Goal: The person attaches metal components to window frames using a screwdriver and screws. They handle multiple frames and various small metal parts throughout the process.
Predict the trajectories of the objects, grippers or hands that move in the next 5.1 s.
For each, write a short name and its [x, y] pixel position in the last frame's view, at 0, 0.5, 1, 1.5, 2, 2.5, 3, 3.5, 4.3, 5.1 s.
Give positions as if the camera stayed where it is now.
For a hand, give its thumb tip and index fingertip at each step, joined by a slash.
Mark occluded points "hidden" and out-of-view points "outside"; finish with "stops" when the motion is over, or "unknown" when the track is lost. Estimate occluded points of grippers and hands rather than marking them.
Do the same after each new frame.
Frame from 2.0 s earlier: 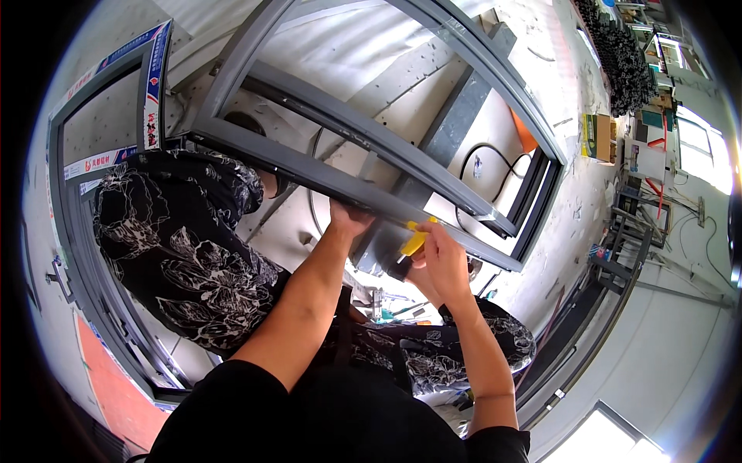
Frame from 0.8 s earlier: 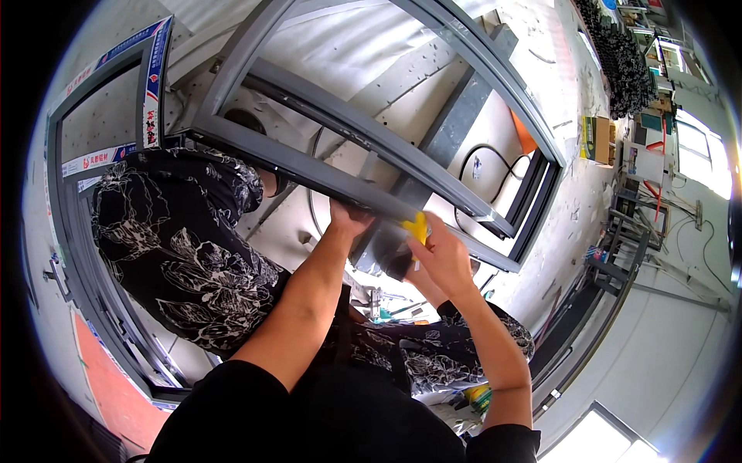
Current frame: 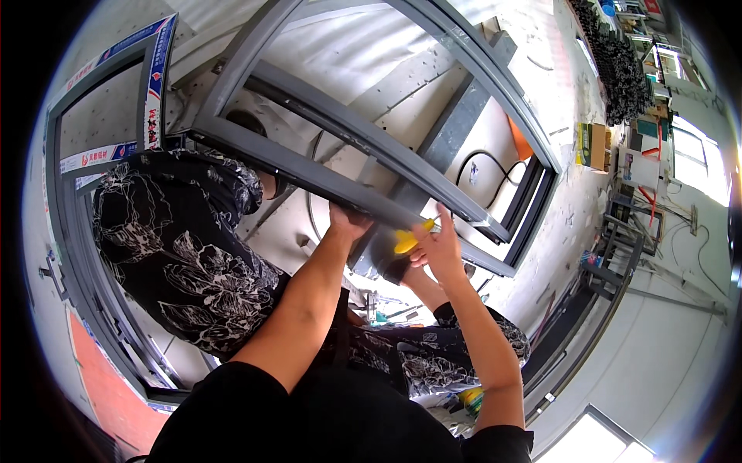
yellow T-handle screwdriver: [410, 238] [407, 239] [405, 243] [410, 242] [416, 243] [414, 236] [414, 248] [400, 254] [428, 226] [377, 190]
left hand: [341, 187]/[361, 184] [339, 188]/[360, 185] [339, 188]/[360, 185] [338, 188]/[358, 185] [340, 188]/[360, 185] [339, 189]/[360, 186] [340, 188]/[360, 186] [340, 187]/[358, 187] [338, 183]/[358, 185] [314, 185]/[323, 183]
right hand: [414, 232]/[430, 210] [411, 251]/[418, 223] [411, 252]/[410, 229] [422, 239]/[433, 214] [421, 244]/[425, 242] [408, 248]/[426, 224] [422, 244]/[408, 225] [409, 250]/[413, 246] [415, 226]/[406, 227] [367, 200]/[375, 187]

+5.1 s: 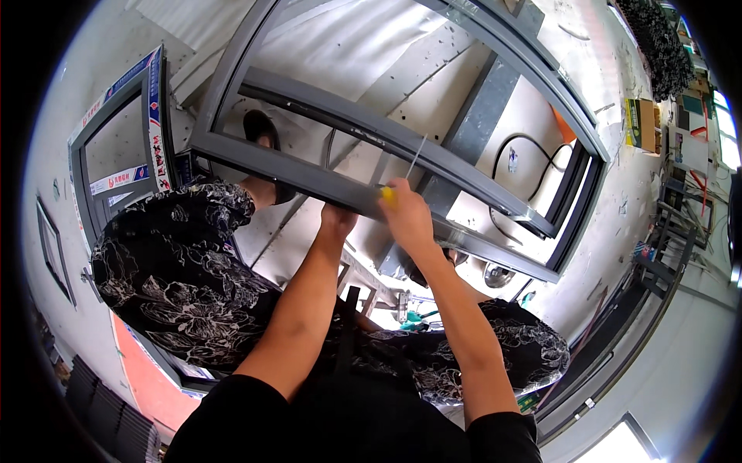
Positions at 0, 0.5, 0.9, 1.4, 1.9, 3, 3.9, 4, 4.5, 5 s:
yellow T-handle screwdriver: [395, 190] [398, 194] [397, 195] [519, 254] [514, 299] [482, 284] [483, 284] [483, 284] [481, 280] [548, 330]
gray aluminum window frame: [406, 113] [401, 126] [404, 125] [422, 124] [419, 104] [415, 103] [412, 104] [411, 104] [414, 102] [423, 101]
left hand: [336, 185]/[345, 181] [334, 168]/[342, 173] [335, 169]/[342, 172] [323, 173]/[338, 170] [288, 178]/[303, 177] [266, 165]/[275, 172] [275, 171]/[282, 178] [276, 172]/[284, 180] [282, 179]/[289, 185] [424, 210]/[423, 208]
right hand: [384, 202]/[393, 186] [385, 203]/[395, 189] [384, 202]/[395, 189] [519, 257]/[519, 246] [509, 294]/[512, 295] [475, 278]/[480, 279] [479, 281]/[480, 281] [477, 281]/[478, 280] [475, 280]/[477, 280] [542, 318]/[548, 317]

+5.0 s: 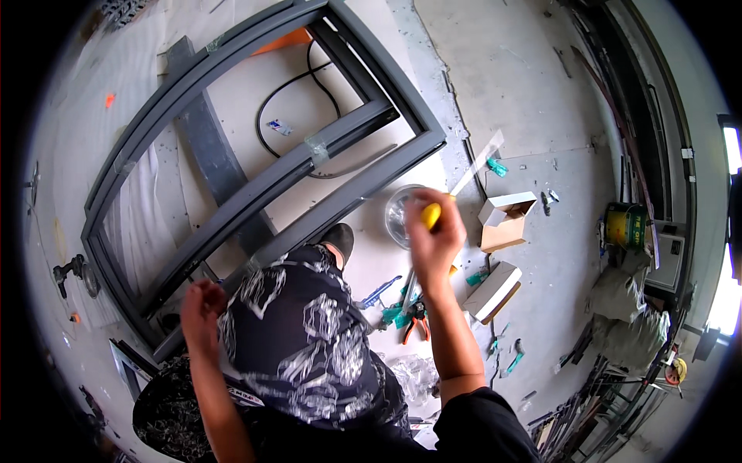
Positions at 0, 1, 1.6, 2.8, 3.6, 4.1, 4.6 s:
yellow T-handle screwdriver: [438, 208] [193, 429] [202, 436] [212, 402] [230, 347] [219, 336] [212, 328]
gray aluminum window frame: [249, 162] [249, 162] [249, 162] [249, 162] [249, 162] [245, 174] [233, 175]
small metal screw: hidden hidden [170, 389] [200, 354] hidden hidden hidden
left hand: [191, 295]/[202, 287] [182, 424]/[188, 417] [169, 393]/[168, 386] [196, 355]/[201, 353] [236, 298]/[236, 302] [226, 310]/[225, 305] [204, 313]/[206, 312]
right hand: [401, 212]/[404, 201] [204, 440]/[166, 419] [208, 435]/[190, 427] [212, 404]/[205, 395] [230, 345]/[222, 339] [214, 330]/[211, 329] [194, 321]/[205, 317]

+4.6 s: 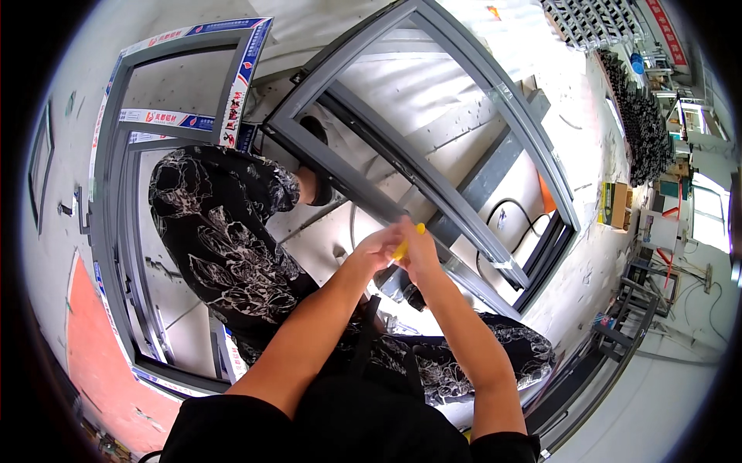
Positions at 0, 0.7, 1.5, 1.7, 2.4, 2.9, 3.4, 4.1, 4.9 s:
yellow T-handle screwdriver: [405, 244] [415, 255] [412, 244] [407, 238] [415, 245] [414, 242] [409, 255] [404, 255] [400, 246]
right hand: [408, 222]/[405, 228] [418, 240]/[419, 233] [426, 229]/[423, 228] [423, 238]/[429, 227] [419, 244]/[429, 231] [426, 227]/[425, 231] [415, 268]/[416, 254] [410, 266]/[410, 256] [400, 256]/[404, 248]

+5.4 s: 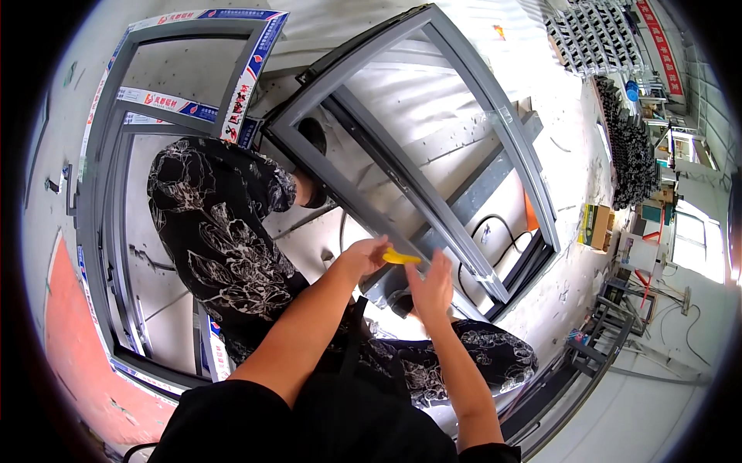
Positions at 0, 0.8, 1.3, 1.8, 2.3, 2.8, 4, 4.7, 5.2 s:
yellow T-handle screwdriver: [398, 257] [393, 257] [386, 257] [391, 259] [381, 257] [394, 249] [396, 257] [381, 255] [367, 257]
right hand: [409, 262]/[422, 257] [404, 253]/[404, 256] [398, 258]/[392, 258] [403, 250]/[398, 257] [390, 249]/[387, 254] [385, 256]/[394, 253] [397, 252]/[397, 250] [404, 247]/[394, 250] [382, 258]/[385, 255]

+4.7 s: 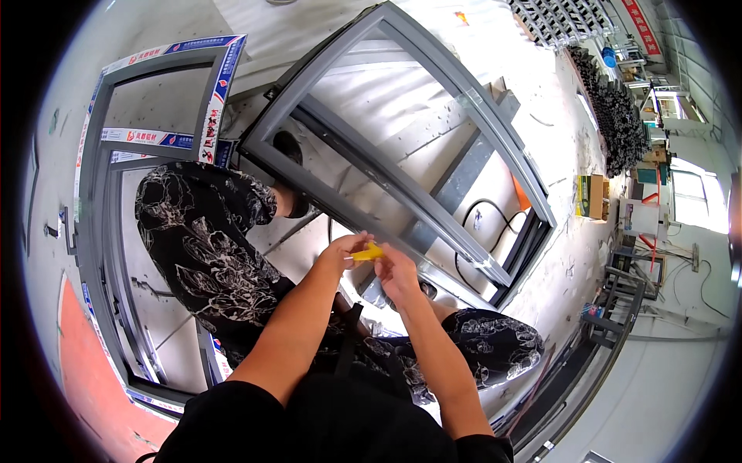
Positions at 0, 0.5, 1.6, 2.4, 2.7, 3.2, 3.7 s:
yellow T-handle screwdriver: [368, 253] [354, 258] [364, 253] [399, 255] [414, 248] [423, 253] [544, 225]
gray aluminum window frame: [401, 152] [398, 150] [399, 149] [423, 157] [436, 160] [472, 180] [516, 174]
left hand: [364, 231]/[370, 237] [366, 236]/[371, 241] [331, 247]/[336, 247] [311, 216]/[319, 217] [301, 205]/[323, 203] [315, 200]/[334, 203] [411, 200]/[408, 179]
right hand: [389, 242]/[380, 246] [369, 256]/[372, 253] [363, 257]/[370, 253] [388, 250]/[393, 240] [408, 249]/[416, 240] [414, 270]/[424, 254] [524, 237]/[531, 226]

